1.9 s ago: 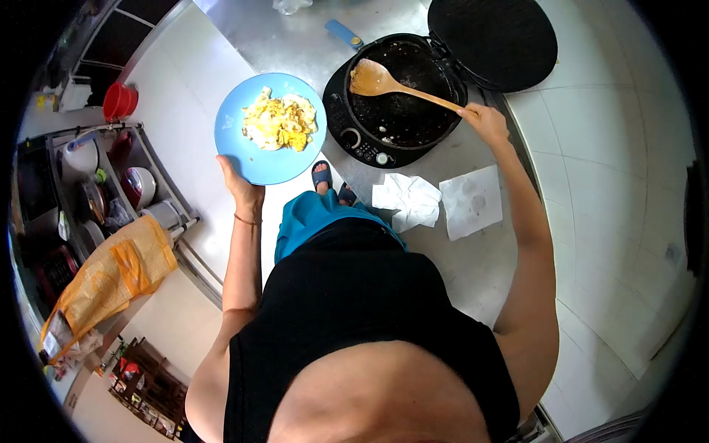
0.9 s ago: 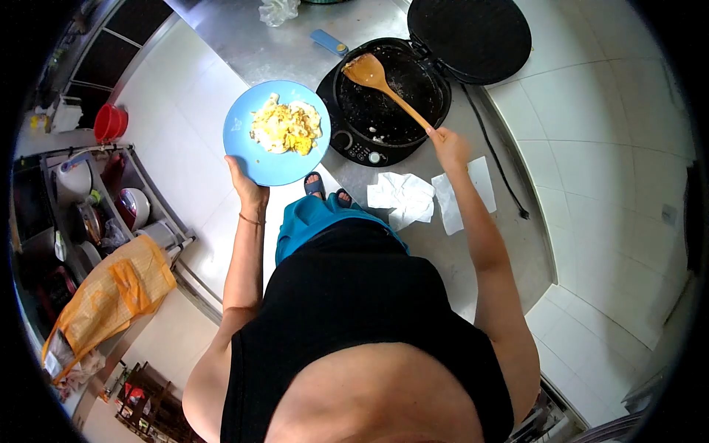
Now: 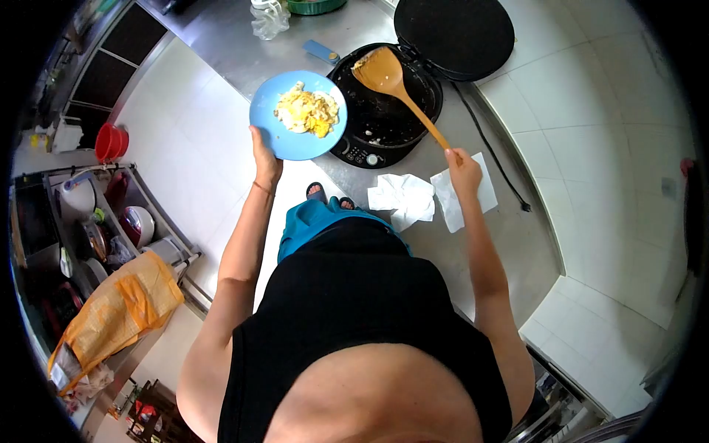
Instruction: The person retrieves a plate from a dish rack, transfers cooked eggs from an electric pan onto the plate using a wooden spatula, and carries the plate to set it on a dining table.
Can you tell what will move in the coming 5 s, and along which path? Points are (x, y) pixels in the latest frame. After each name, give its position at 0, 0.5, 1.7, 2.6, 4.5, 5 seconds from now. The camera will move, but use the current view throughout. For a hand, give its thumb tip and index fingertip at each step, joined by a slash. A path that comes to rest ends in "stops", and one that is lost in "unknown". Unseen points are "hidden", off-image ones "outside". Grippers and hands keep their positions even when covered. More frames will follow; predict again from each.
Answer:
blue plate of eggs: (298, 115) (341, 99) (282, 131) hidden hidden (305, 126)
wooden spatula: (404, 97) (434, 88) (390, 94) (383, 100) (380, 68) (391, 100)
left hand: (253, 123)/(270, 112) (292, 104)/(312, 95) (239, 149)/(253, 137) unknown
right hand: (449, 149)/(452, 150) (496, 142)/(502, 139) (443, 113)/(447, 112) (430, 126)/(432, 127) (379, 49)/(383, 47) (415, 92)/(423, 92)

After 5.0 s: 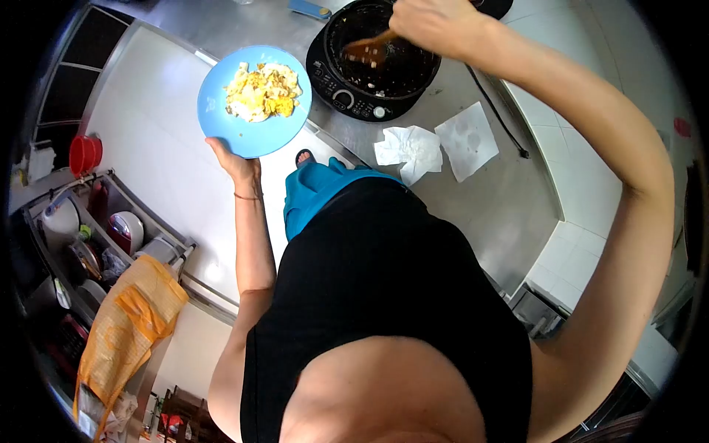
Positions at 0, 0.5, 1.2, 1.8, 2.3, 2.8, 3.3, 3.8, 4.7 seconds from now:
blue plate of eggs: (255, 101) (250, 104) (252, 100) (254, 98) (253, 90) (338, 26) (361, 12) (349, 4) (337, 0)
wooden spatula: (373, 44) (384, 49) (414, 65) (382, 54) (393, 51) (446, 44) (452, 80) (470, 73) (463, 89)
left hand: (205, 136)/(219, 112) (199, 140)/(214, 115) (198, 139)/(213, 115) (203, 132)/(216, 111) (195, 126)/(213, 101) (274, 37)/(301, 25) (297, 17)/(322, 8) (287, 10)/(313, 3) (271, 11)/outside
right hand: (413, 29)/(425, 30) (435, 16)/(448, 16) (478, 55)/(486, 52) (442, 63)/(450, 67) (453, 91)/(455, 97) (513, 125)/(508, 103) (489, 160)/(489, 137) (488, 155)/(493, 137) (493, 157)/(483, 156)

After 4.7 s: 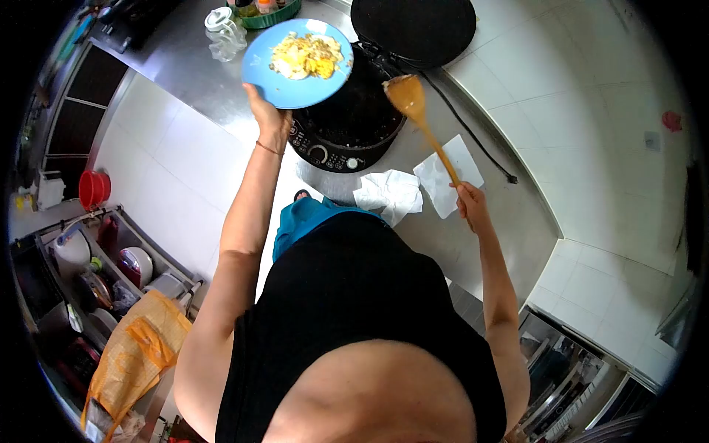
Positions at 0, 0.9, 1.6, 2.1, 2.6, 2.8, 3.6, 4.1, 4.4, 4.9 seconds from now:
blue plate of eggs: (298, 63) (231, 195) (213, 242) (186, 402) (194, 432) (194, 430) (203, 355) (213, 339) (229, 347) (238, 352)
wooden spatula: (424, 126) (381, 115) (381, 115) (381, 115) hidden hidden hidden hidden hidden hidden
left hand: (243, 82)/(267, 65) (187, 244)/(199, 212) (178, 298)/(180, 259) (197, 424)/(184, 404) outside/(207, 436) outside/(207, 437) (218, 359)/(210, 356) (226, 336)/(222, 337) (240, 340)/(237, 344) (248, 347)/(244, 350)
right hand: (459, 187)/(450, 186) (429, 199)/(427, 191) (375, 213)/(372, 200) (258, 304)/(251, 301) (209, 334)/(209, 332) (208, 328)/(209, 327) (202, 332)/(203, 336) (207, 322)/(207, 325) (220, 336)/(222, 338) (232, 341)/(232, 344)

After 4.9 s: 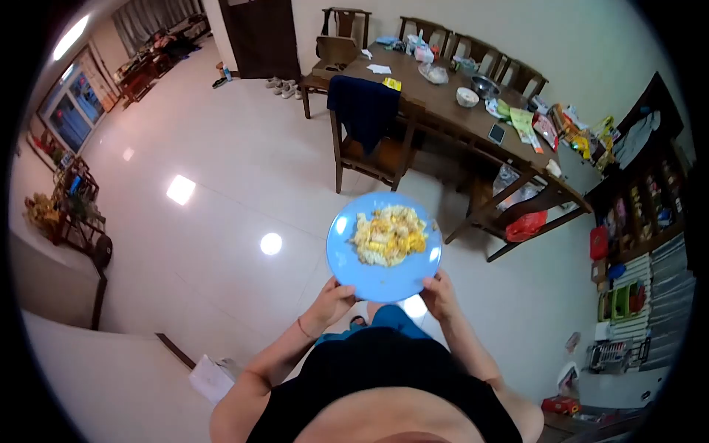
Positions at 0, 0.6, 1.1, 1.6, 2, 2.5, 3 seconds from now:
blue plate of eggs: (383, 246) (290, 96) (281, 83) (318, 83) (348, 89) (385, 107) (398, 141)
flat white paper napkin: (379, 69) (379, 69) (379, 69) (379, 69) (379, 69) (379, 135) (362, 138)
left hand: (353, 288)/(360, 267) (275, 120)/(270, 121) (263, 87)/(268, 94) (298, 86)/(306, 91) (334, 89)/(339, 91) (372, 107)/(377, 109) (387, 140)/(390, 146)
right hand: (426, 279)/(415, 263) (328, 95)/(314, 105) (297, 83)/(295, 90) (325, 85)/(325, 89) (362, 97)/(358, 102) (386, 135)/(390, 135) (414, 143)/(421, 142)

